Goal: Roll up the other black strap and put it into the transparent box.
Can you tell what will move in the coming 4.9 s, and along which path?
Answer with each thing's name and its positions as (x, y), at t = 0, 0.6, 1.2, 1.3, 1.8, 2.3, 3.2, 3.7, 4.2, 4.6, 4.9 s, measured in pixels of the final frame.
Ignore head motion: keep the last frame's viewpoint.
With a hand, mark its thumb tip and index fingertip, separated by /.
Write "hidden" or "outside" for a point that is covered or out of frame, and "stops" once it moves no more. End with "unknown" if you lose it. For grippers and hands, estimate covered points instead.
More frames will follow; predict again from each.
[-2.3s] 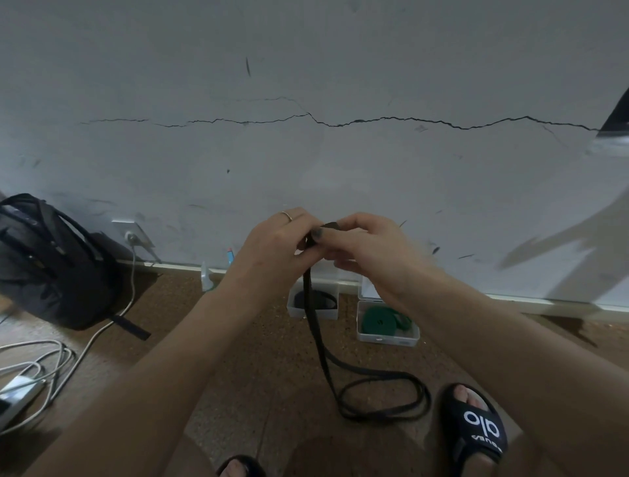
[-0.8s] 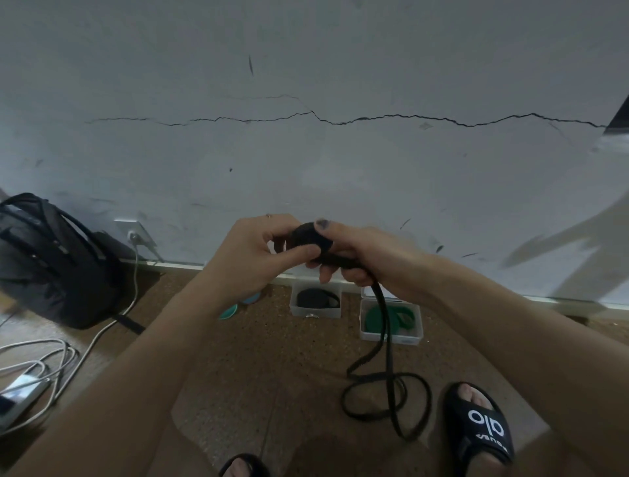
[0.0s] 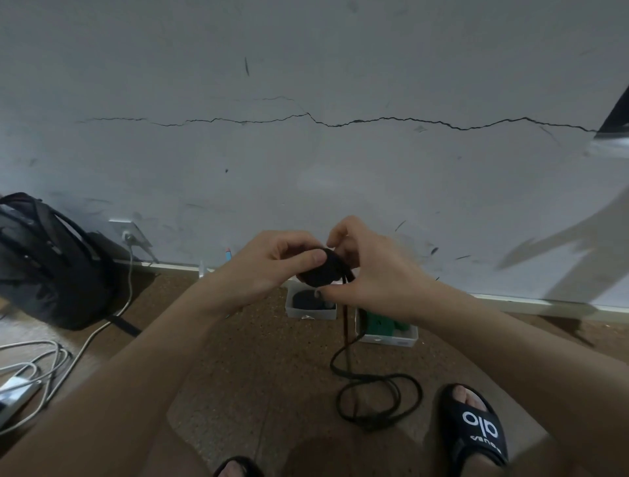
black strap: (324, 269) (314, 257) (325, 271) (317, 270) (314, 271) (318, 279) stops
left hand: (320, 253)/(328, 258) (313, 240)/(319, 242) (322, 259)/(329, 251) (331, 274)/(330, 264) (333, 278)/(330, 273) (329, 272)/(328, 266) (329, 268)/(333, 263) (331, 269)/(331, 264) (327, 265)/(334, 256) (323, 264)/(331, 256) (328, 263)/(334, 255)
right hand: (318, 293)/(328, 251) (325, 241)/(306, 255) (332, 254)/(315, 270) (325, 261)/(318, 274) (316, 265)/(318, 283) (316, 259)/(315, 280) (314, 253)/(315, 276) (317, 258)/(311, 282) (331, 252)/(312, 274) (331, 261)/(318, 277) (327, 259)/(313, 277)

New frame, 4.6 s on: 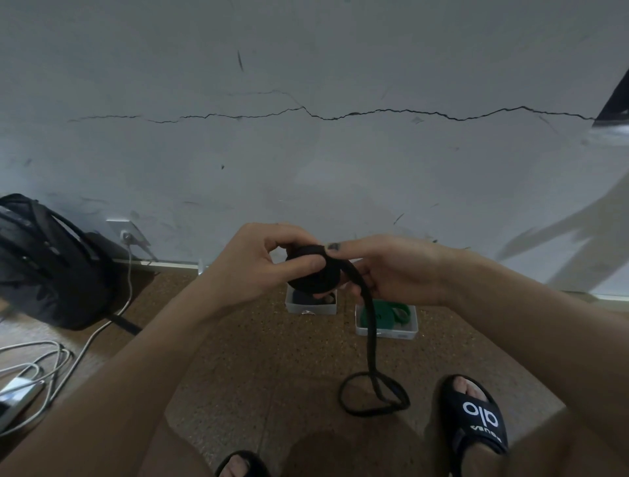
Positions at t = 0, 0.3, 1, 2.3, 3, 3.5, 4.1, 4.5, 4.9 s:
right hand: (328, 255)/(316, 272) (324, 253)/(311, 271) (322, 258)/(317, 280) (329, 250)/(318, 273) (326, 241)/(311, 267) (326, 249)/(315, 268) (321, 239)/(310, 269) (325, 242)/(312, 266) (325, 244)/(315, 268)

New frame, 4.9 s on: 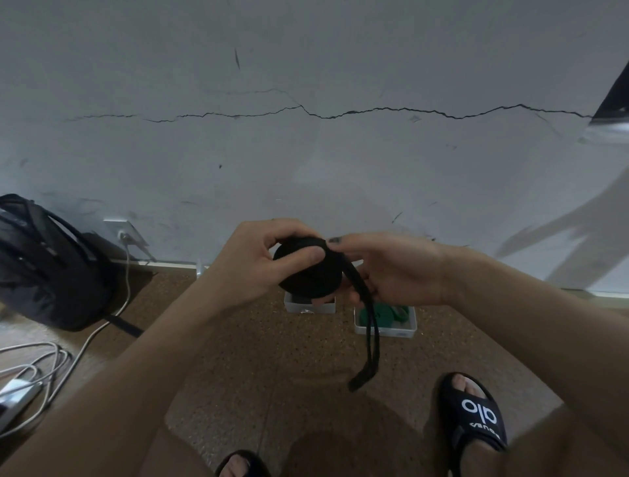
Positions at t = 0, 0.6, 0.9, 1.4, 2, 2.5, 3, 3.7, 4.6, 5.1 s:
black strap: (311, 271) (312, 282) (293, 268) (304, 254) (310, 271) (314, 281) (316, 297) (315, 287) stops
left hand: (320, 250)/(327, 240) (327, 269)/(332, 261) (309, 246)/(307, 245) (317, 228)/(321, 224) (320, 245)/(324, 240) (324, 260)/(327, 255) (330, 273)/(329, 266) (322, 270)/(327, 265) (325, 270)/(330, 265) (326, 261)/(334, 255)
right hand: (324, 243)/(313, 267) (319, 250)/(315, 281) (332, 242)/(344, 255) (328, 232)/(304, 254) (323, 240)/(312, 267) (323, 252)/(315, 276) (317, 263)/(321, 286) (323, 255)/(317, 282) (319, 253)/(312, 280) (325, 252)/(319, 279)

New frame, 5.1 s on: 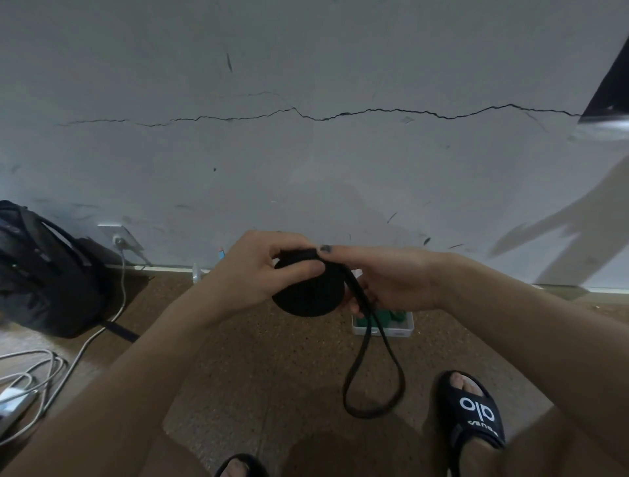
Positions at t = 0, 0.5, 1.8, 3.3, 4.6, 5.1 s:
black strap: (310, 287) (303, 281) (307, 291) (300, 283) (299, 270) (308, 304)
left hand: (320, 262)/(328, 257) (310, 252)/(320, 248) (322, 265)/(324, 260) (312, 256)/(322, 252) (307, 237)/(316, 232) (324, 279)/(325, 281)
right hand: (319, 253)/(314, 280) (320, 245)/(309, 287) (316, 256)/(310, 286) (327, 252)/(315, 285) (320, 234)/(306, 287) (311, 256)/(312, 291)

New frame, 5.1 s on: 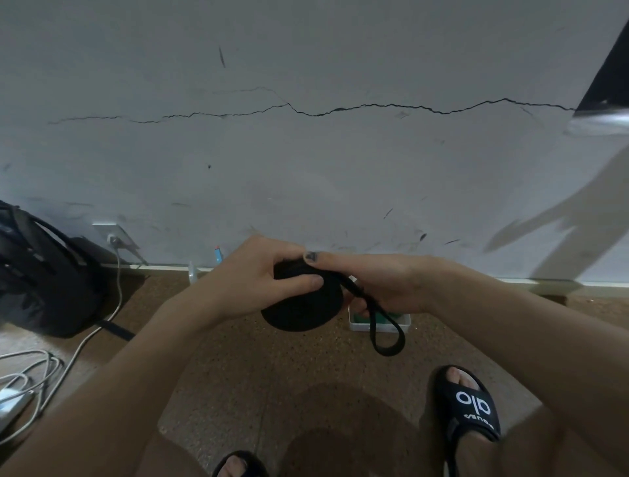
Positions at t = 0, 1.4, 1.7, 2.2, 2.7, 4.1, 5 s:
black strap: (304, 300) (301, 293) (298, 286) (312, 236) (304, 214) (302, 281) (302, 282)
left hand: (319, 276)/(321, 277) (315, 270)/(320, 264) (314, 254)/(324, 252) (302, 193)/(316, 197) (294, 187)/(301, 198) (300, 298)/(303, 285) (294, 294)/(304, 290)
right hand: (306, 252)/(308, 288) (314, 257)/(306, 295) (312, 238)/(302, 286) (342, 203)/(331, 216) (331, 190)/(320, 195) (319, 280)/(314, 285) (315, 287)/(317, 289)

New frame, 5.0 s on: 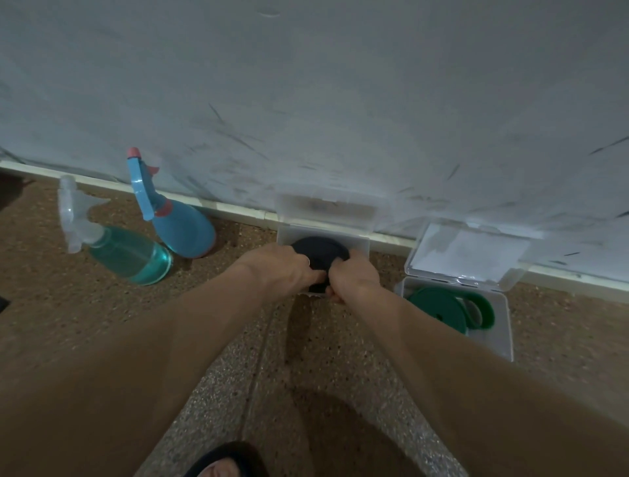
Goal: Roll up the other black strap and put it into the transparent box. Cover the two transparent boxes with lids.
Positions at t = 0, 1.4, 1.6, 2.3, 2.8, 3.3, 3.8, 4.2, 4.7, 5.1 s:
black strap: (320, 258) (325, 263) (326, 264) (325, 269) (329, 275) (329, 275) (329, 275) hidden hidden hidden
transparent box with labeled lid: (322, 256) (322, 256) (322, 256) (326, 262) (327, 264) (323, 265) (322, 270) (321, 285) (319, 280) (322, 277)
left hand: (300, 273)/(319, 264) (312, 280)/(321, 266) (311, 280)/(320, 263) (310, 284)/(308, 271) (308, 262)/(297, 246) (295, 292)/(302, 247) (307, 300)/(317, 239) (306, 309)/(315, 250) (315, 289)/(320, 248) (314, 284)/(307, 239)
right hand: (339, 259)/(340, 258) (365, 268)/(357, 258) (358, 278)/(356, 277) (342, 289)/(354, 289) (378, 252)/(392, 234) (341, 285)/(349, 242) (337, 297)/(334, 239) (343, 299)/(327, 251) (341, 284)/(331, 240) (342, 283)/(360, 222)

